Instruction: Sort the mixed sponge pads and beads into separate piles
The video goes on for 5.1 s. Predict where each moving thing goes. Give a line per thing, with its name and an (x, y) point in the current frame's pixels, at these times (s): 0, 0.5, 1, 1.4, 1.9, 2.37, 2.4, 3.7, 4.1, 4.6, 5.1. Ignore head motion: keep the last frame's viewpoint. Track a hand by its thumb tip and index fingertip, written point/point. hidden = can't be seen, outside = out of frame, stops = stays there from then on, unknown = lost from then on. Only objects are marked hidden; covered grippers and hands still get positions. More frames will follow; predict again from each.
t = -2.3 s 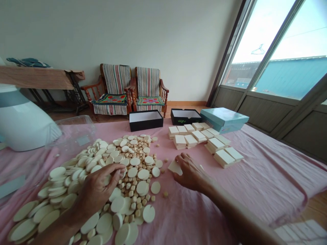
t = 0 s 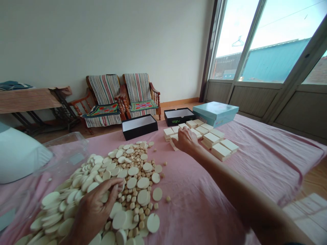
left hand: (118, 187)/(122, 181) (119, 187)/(122, 181) (119, 186)/(122, 182) (114, 184)/(119, 180) (109, 178)/(116, 175) (119, 211)/(125, 198) (120, 213)/(126, 200) (69, 202)/(84, 197) (98, 201)/(105, 199) (99, 202)/(110, 197) (100, 204)/(99, 208)
right hand: (174, 138)/(179, 133) (177, 147)/(169, 134) (180, 147)/(169, 138) (155, 179)/(150, 166) outside (120, 229)/(113, 218) (121, 224)/(115, 214) (106, 218)/(101, 213) (131, 165)/(123, 163) (141, 179)/(141, 175) (142, 181)/(142, 172)

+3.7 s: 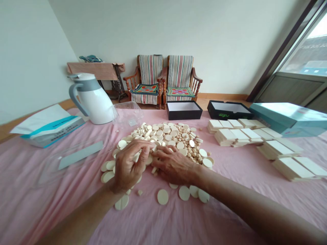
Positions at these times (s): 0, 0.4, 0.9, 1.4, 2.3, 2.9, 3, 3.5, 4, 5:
square cream sponge pad: hidden hidden hidden hidden (184, 146) (246, 125) (251, 130) hidden hidden hidden
square cream sponge pad: hidden hidden hidden (155, 152) (155, 152) (155, 152) (155, 152) (155, 152) (150, 154) (213, 133)
left hand: (148, 148)/(154, 150) (159, 157)/(163, 158) (153, 158)/(160, 158) (153, 160)/(152, 162) (155, 156)/(155, 156) (155, 155)/(154, 157) (155, 155)/(154, 157) (149, 154)/(152, 154) (140, 146)/(143, 146) (146, 147)/(147, 147)
right hand: (158, 172)/(153, 167) (178, 140)/(170, 136) (186, 156)/(185, 152) (186, 157)/(185, 150) (191, 150)/(187, 146) (241, 128)/(249, 124) (249, 130)/(258, 128) (229, 130)/(228, 126) (157, 166)/(157, 162) (214, 139)/(211, 128)

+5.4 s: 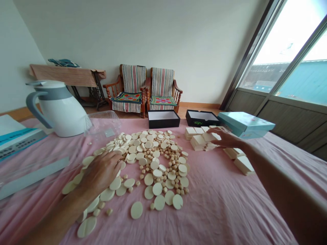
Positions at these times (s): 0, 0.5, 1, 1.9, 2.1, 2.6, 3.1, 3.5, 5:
left hand: (121, 161)/(124, 159) (128, 167)/(131, 163) (113, 153)/(110, 149) (140, 149)/(144, 146) (130, 140)/(132, 140) (146, 161)/(146, 154) (145, 132)/(146, 133) (154, 131)/(154, 131) (151, 135)/(151, 138)
right hand: (212, 141)/(207, 132) (173, 188)/(168, 160) (163, 156)/(155, 146) (167, 162)/(164, 156) (169, 160)/(166, 155) (169, 162)/(165, 156) (171, 161)/(164, 156) (166, 152)/(165, 147) (163, 138)/(161, 135)

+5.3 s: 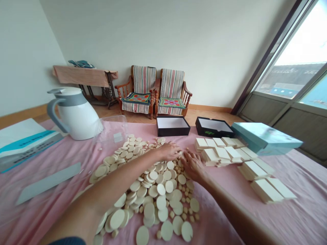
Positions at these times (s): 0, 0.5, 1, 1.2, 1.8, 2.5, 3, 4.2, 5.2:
small wooden bead: hidden hidden hidden hidden hidden (172, 153) (176, 147) stops
left hand: (180, 154)/(181, 154) (165, 151)/(161, 155) (164, 143)/(164, 141) (169, 145)/(169, 141) (157, 149)/(157, 151) (150, 160)/(152, 159) (136, 171)/(140, 170) (134, 171)/(137, 170) (134, 171)/(137, 171)
right hand: (182, 158)/(183, 153) (170, 164)/(166, 153) (169, 155)/(164, 150) (185, 152)/(183, 146) (175, 159)/(169, 158) (176, 155)/(170, 153) (187, 147)/(181, 144) (189, 165)/(186, 165) (175, 162)/(171, 162)

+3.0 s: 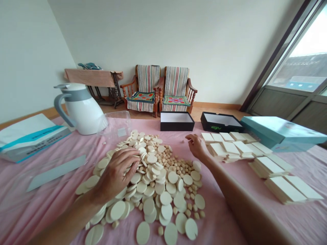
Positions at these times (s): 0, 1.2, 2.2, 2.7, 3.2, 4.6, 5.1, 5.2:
round cream sponge pad: (197, 165) (197, 165) (197, 165) (197, 165) (197, 165) (197, 166) (223, 184) (223, 184)
small wooden bead: hidden hidden hidden (174, 154) (184, 141) (182, 142) stops
right hand: (191, 141)/(185, 138) (193, 159)/(189, 160) (178, 156)/(174, 156) (179, 156)/(175, 157) (188, 144)/(185, 144) (201, 170)/(190, 165) (225, 176)/(216, 171) (218, 175)/(210, 171)

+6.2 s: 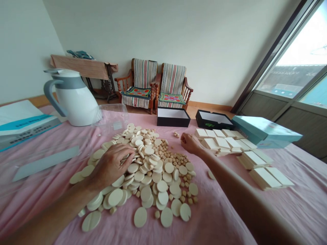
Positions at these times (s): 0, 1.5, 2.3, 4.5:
clear plastic tray: (111, 118) (111, 118) (110, 118) (138, 112)
left hand: (133, 155)/(136, 155) (133, 155)/(136, 156) (95, 130)/(104, 125) (153, 119)/(153, 115)
right hand: (184, 142)/(182, 141) (175, 145)/(170, 145) (179, 146)/(177, 146) (179, 145)/(176, 146)

